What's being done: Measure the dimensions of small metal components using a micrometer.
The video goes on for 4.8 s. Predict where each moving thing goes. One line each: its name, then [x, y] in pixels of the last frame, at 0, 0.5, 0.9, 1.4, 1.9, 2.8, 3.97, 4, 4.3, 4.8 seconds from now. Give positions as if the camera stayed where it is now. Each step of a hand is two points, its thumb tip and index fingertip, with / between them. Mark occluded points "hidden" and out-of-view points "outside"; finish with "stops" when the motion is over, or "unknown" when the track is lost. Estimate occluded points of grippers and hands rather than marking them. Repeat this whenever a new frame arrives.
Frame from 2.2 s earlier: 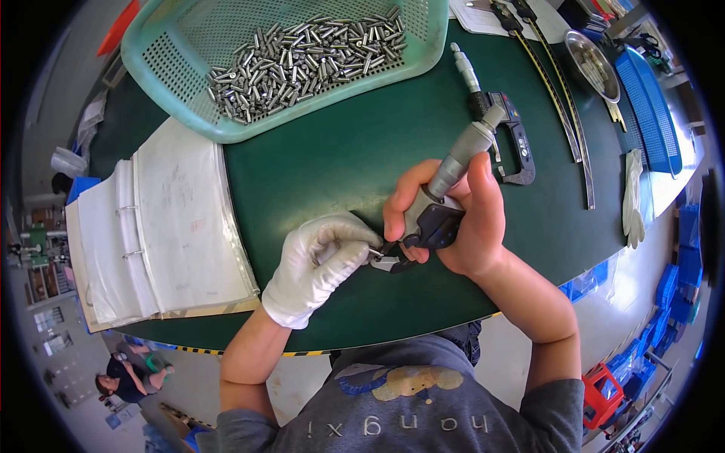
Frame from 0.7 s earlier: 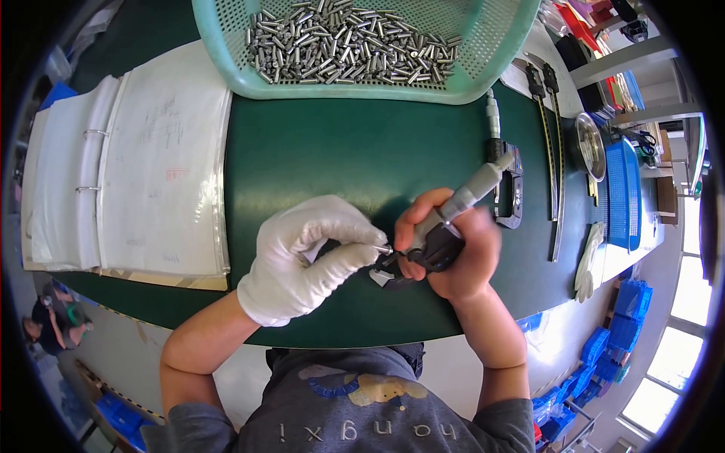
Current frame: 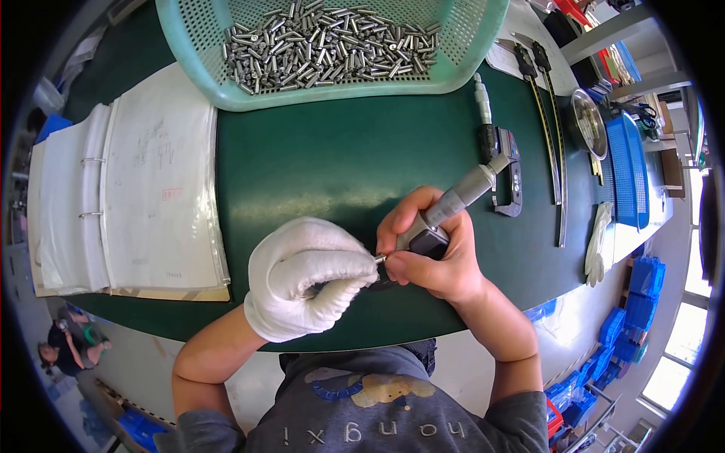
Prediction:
gray digital micrometer: [427, 232] [428, 233] [418, 227] [414, 211] [409, 209] [442, 195] [430, 208] [430, 208] [433, 209] [427, 209]
small steel pin: hidden hidden hidden hidden hidden [374, 210] [370, 251] stops
left hand: [370, 273]/[368, 268] [367, 272]/[369, 269] [362, 266]/[368, 264] [288, 10]/[292, 6] [364, 43]/[369, 35] [369, 198]/[362, 192] [364, 251]/[356, 241] stops
right hand: [391, 263]/[401, 224] [390, 263]/[400, 227] [382, 256]/[392, 217] [388, 226]/[392, 200] [378, 229]/[381, 205] [493, 154]/[419, 175] [470, 156]/[407, 187] [470, 155]/[407, 188] [473, 152]/[406, 192] [462, 158]/[403, 190]

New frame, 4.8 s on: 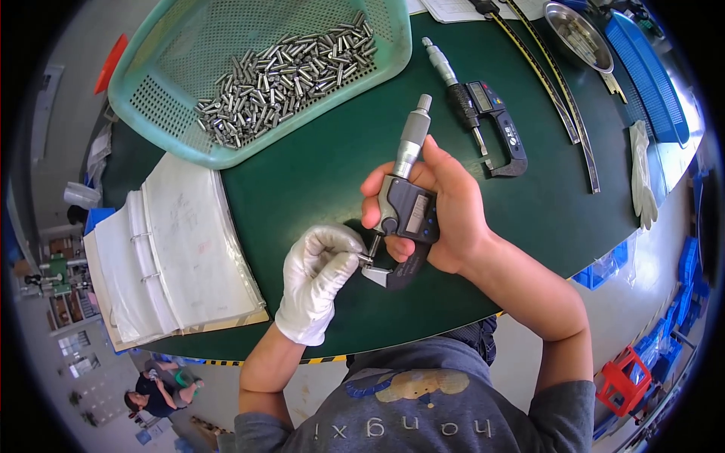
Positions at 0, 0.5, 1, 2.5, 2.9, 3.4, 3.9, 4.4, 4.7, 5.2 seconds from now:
left hand: [355, 257]/[349, 249] [357, 263]/[354, 253] [353, 259]/[350, 249] [357, 260]/[349, 254] [359, 262]/[352, 255] [359, 265]/[353, 253] [363, 265]/[358, 256] stops

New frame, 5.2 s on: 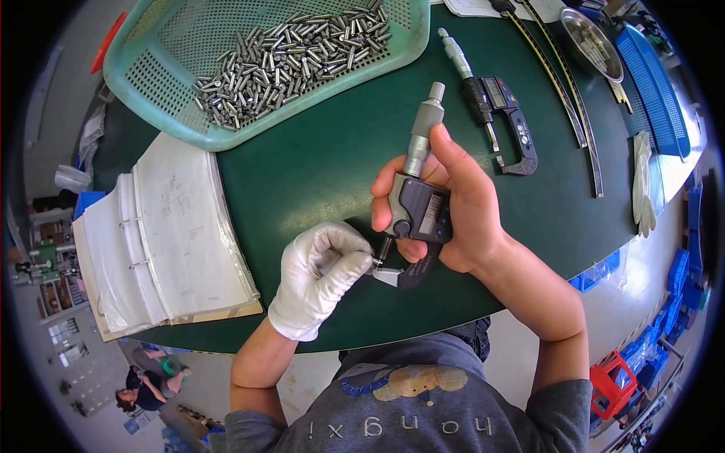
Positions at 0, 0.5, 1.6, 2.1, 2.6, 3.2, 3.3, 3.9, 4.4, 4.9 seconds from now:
gray digital micrometer: [417, 200] [404, 206] [397, 222] [399, 226] [398, 224] [412, 205] [410, 208] [416, 202] [417, 212] [409, 215]
small steel pin: [376, 262] [351, 260] [362, 264] [363, 269] [363, 269] [351, 246] [354, 244] [371, 229] [367, 241] [361, 255]
left hand: [370, 260]/[362, 252] [352, 262]/[337, 259] [357, 266]/[344, 262] [358, 264]/[347, 264] [358, 265]/[349, 263] [339, 229]/[347, 222] [342, 229]/[342, 218] [351, 249]/[348, 238] [354, 252]/[345, 247] [354, 268]/[345, 261]
right hand: [444, 123]/[380, 191] [381, 219]/[374, 216] [375, 268]/[367, 230] [373, 268]/[370, 240] [373, 265]/[369, 240] [377, 246]/[380, 209] [377, 249]/[378, 216] [379, 238]/[385, 205] [379, 241]/[385, 213] [380, 245]/[380, 220]

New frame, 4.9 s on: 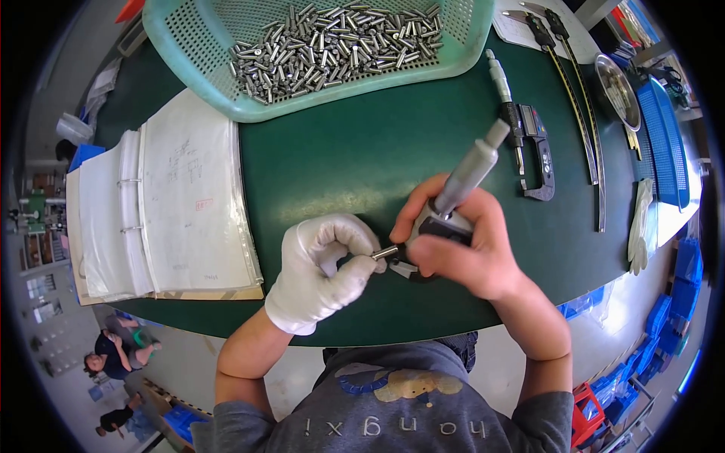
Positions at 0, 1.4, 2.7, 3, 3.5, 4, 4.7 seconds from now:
gray digital micrometer: [444, 220] [442, 234] [437, 233] [456, 206] [433, 203] [431, 202] [447, 196]
small steel pin: [385, 253] [412, 300] [412, 298] [369, 263] [355, 148] hidden hidden
left hand: [376, 265]/[367, 256] [387, 301]/[413, 277] [391, 294]/[402, 283] [356, 266]/[353, 259] [313, 197]/[314, 202] [353, 143]/[345, 134] [393, 38]/[390, 31]
right hand: [412, 244]/[413, 220] [462, 156]/[405, 238] [457, 153]/[399, 231] [487, 146]/[415, 195] [447, 153]/[400, 188] [436, 159]/[401, 183] [463, 154]/[415, 176]

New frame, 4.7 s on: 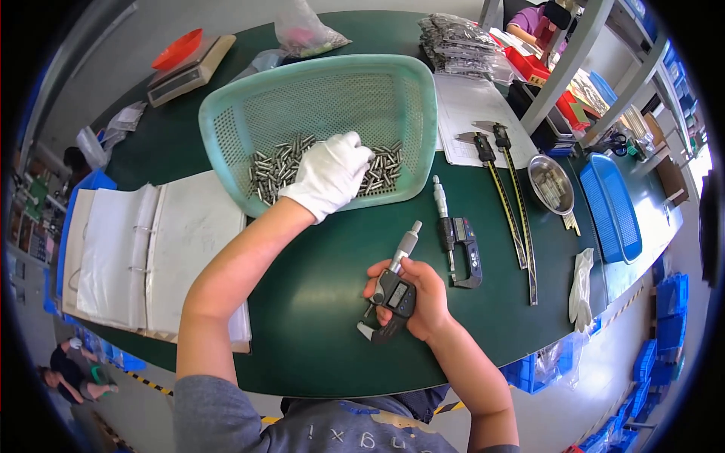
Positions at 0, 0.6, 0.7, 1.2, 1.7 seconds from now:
gray digital micrometer: [394, 288] [395, 292] [389, 287] [398, 279] [397, 273]
small steel pin: hidden hidden [363, 170] [361, 234] [359, 306]
left hand: [366, 167]/[366, 161] [372, 167]/[368, 162] [361, 176]/[358, 170] [355, 280]/[354, 272] [353, 311]/[354, 302]
right hand: [406, 257]/[371, 273] [405, 269]/[373, 277] [400, 265]/[368, 275] [420, 237]/[380, 261] [422, 232]/[376, 260]

